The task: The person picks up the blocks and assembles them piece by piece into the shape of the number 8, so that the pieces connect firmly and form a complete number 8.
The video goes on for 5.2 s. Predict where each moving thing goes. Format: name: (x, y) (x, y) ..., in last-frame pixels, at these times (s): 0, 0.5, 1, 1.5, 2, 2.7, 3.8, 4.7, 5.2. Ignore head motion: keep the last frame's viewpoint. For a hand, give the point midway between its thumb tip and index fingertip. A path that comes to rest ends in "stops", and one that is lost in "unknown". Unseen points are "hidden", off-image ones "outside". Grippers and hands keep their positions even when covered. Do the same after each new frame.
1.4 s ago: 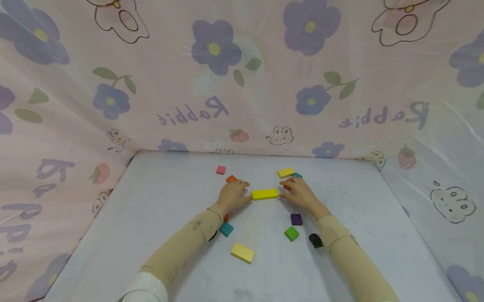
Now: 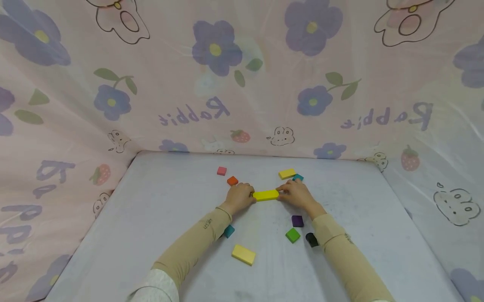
right hand: (279, 195) (280, 195) (280, 197) (279, 196) (291, 186) (295, 186) (287, 189) (287, 188) (292, 197)

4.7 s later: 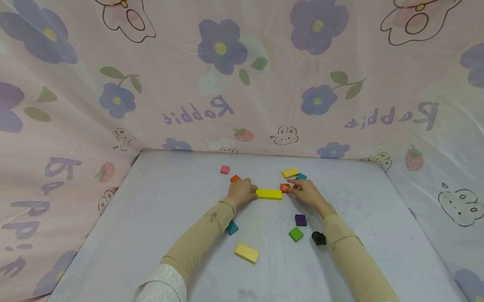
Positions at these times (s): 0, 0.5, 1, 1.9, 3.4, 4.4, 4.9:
purple square block: (300, 220) (300, 220) (300, 220) (298, 219) (286, 202) stops
right hand: (291, 187) (296, 196) (305, 215) (306, 220) (293, 204) stops

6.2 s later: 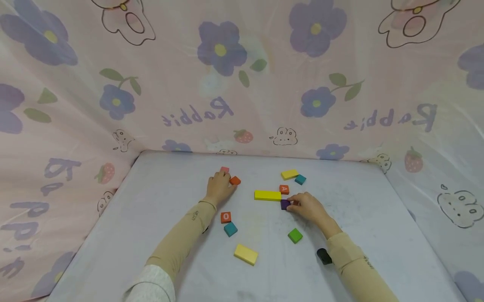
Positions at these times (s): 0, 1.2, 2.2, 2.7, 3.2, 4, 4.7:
plain orange square block: (235, 180) (244, 184) (251, 187) stops
left hand: (234, 184) (243, 186) (250, 187) (250, 187) (243, 191) (223, 218) (228, 218)

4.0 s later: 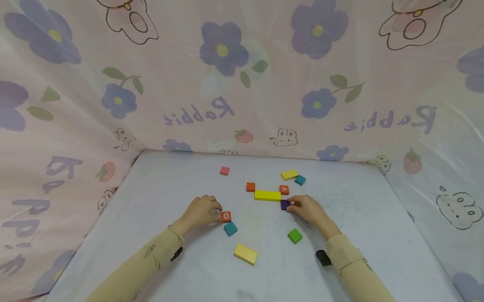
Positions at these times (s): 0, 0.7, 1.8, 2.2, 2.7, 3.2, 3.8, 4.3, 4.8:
orange block with letter O: (225, 216) (229, 215) (251, 203) stops
left hand: (223, 218) (228, 217) (249, 204) stops

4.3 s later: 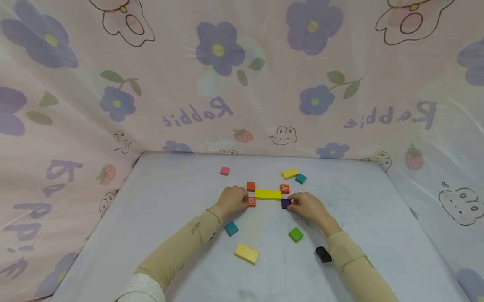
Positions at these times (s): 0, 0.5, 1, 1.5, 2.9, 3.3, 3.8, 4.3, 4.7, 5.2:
green square block: (296, 235) (296, 235) (296, 235) (295, 234) (286, 216) (285, 212) stops
left hand: (248, 204) (249, 204) (249, 204) (248, 204) (249, 204) (249, 204) (249, 203) (249, 203) (246, 211) (233, 230)
right hand: (291, 205) (291, 204) (297, 221) (299, 234) (291, 219) stops

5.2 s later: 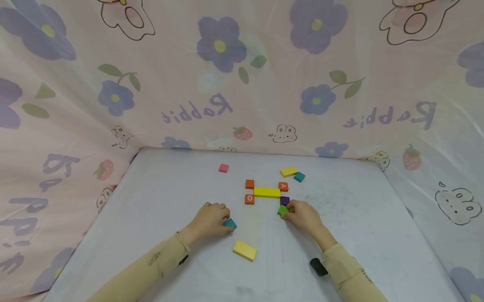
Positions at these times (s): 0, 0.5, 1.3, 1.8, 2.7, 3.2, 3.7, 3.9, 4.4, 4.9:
teal square block: (230, 224) (229, 225) (236, 219) (247, 213) (254, 209) stops
left hand: (232, 228) (227, 231) (233, 225) (245, 219) (254, 214) stops
right hand: (287, 215) (287, 215) (287, 215) (288, 215) (288, 214) (287, 214) (285, 212) (281, 214) (260, 236) (250, 257)

